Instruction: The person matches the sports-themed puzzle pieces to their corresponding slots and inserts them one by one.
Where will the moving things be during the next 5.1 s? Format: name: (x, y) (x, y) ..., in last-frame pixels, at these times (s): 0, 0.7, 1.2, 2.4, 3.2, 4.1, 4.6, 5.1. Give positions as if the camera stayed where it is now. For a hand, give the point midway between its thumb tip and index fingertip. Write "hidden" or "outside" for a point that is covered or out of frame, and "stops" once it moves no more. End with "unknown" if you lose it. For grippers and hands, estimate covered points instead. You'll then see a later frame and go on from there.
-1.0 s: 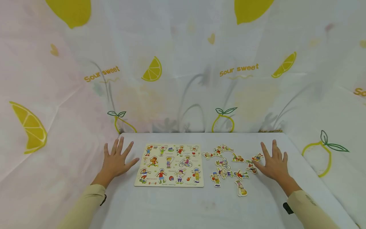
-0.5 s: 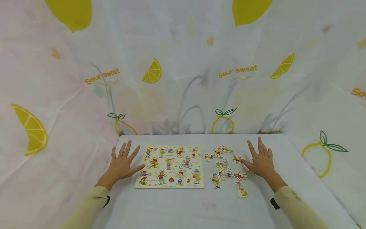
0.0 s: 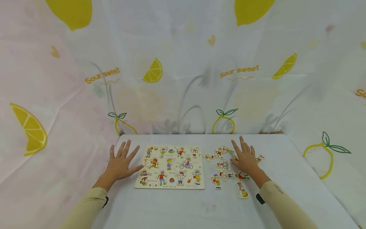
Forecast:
left hand: (137, 157) (141, 171) (141, 174) (145, 173) stops
right hand: (229, 150) (217, 150) (208, 151) (205, 158) stops

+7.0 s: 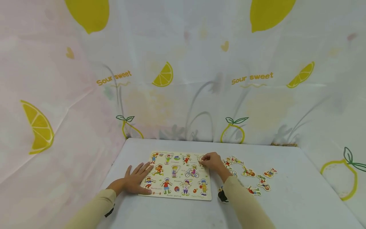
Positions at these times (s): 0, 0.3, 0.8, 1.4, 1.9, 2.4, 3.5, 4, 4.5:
right hand: (198, 162) (198, 163) (198, 161) (196, 161) (197, 161) (197, 161) (199, 152) (216, 154) (232, 160)

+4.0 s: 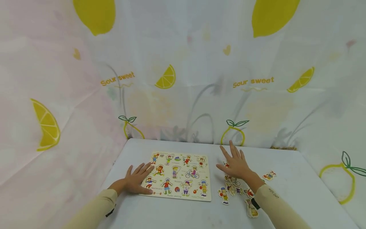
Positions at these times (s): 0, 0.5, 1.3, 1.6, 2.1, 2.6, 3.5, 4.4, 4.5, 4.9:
basketball player puzzle piece: (269, 176) (269, 176) (269, 176) (269, 176) (269, 176) (269, 176) (267, 176) (267, 175) (266, 174) (258, 156)
right hand: (216, 156) (232, 162) (255, 166) (260, 168) (267, 170) (268, 174) (266, 173) (266, 174) (266, 173) (257, 155)

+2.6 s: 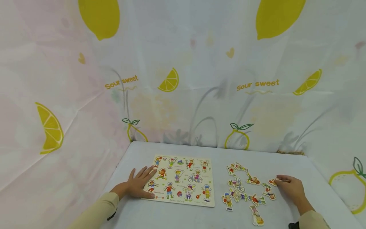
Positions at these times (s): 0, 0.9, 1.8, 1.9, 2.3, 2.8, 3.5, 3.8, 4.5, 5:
basketball player puzzle piece: (275, 182) (273, 181) (273, 181) (272, 179) (264, 161) (242, 156) (228, 161) (215, 160) (187, 158) (165, 157)
right hand: (274, 179) (271, 179) (272, 180) (272, 178) (262, 160) (242, 154) (228, 164) (212, 163) (183, 159) (161, 156)

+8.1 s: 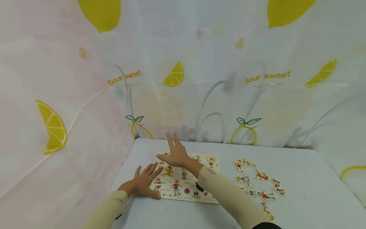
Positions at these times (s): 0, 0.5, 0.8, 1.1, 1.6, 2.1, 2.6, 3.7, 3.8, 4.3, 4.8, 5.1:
right hand: (159, 144) (174, 160) (190, 161) (205, 163) (221, 167) (229, 171) (238, 169) (246, 167) (246, 167) (246, 165) stops

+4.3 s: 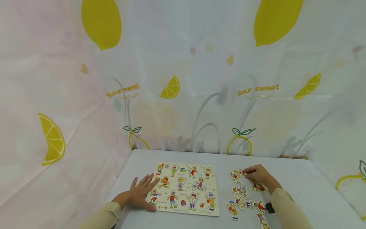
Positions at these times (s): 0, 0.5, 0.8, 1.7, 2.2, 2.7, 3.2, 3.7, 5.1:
puzzle piece of child in green outfit: (244, 172) (243, 172) (243, 171) (223, 162) (208, 165) (194, 163) (174, 169) stops
right hand: (242, 175) (242, 175) (242, 172) (218, 162) (205, 164) (190, 163) (173, 168) (169, 171) (168, 173)

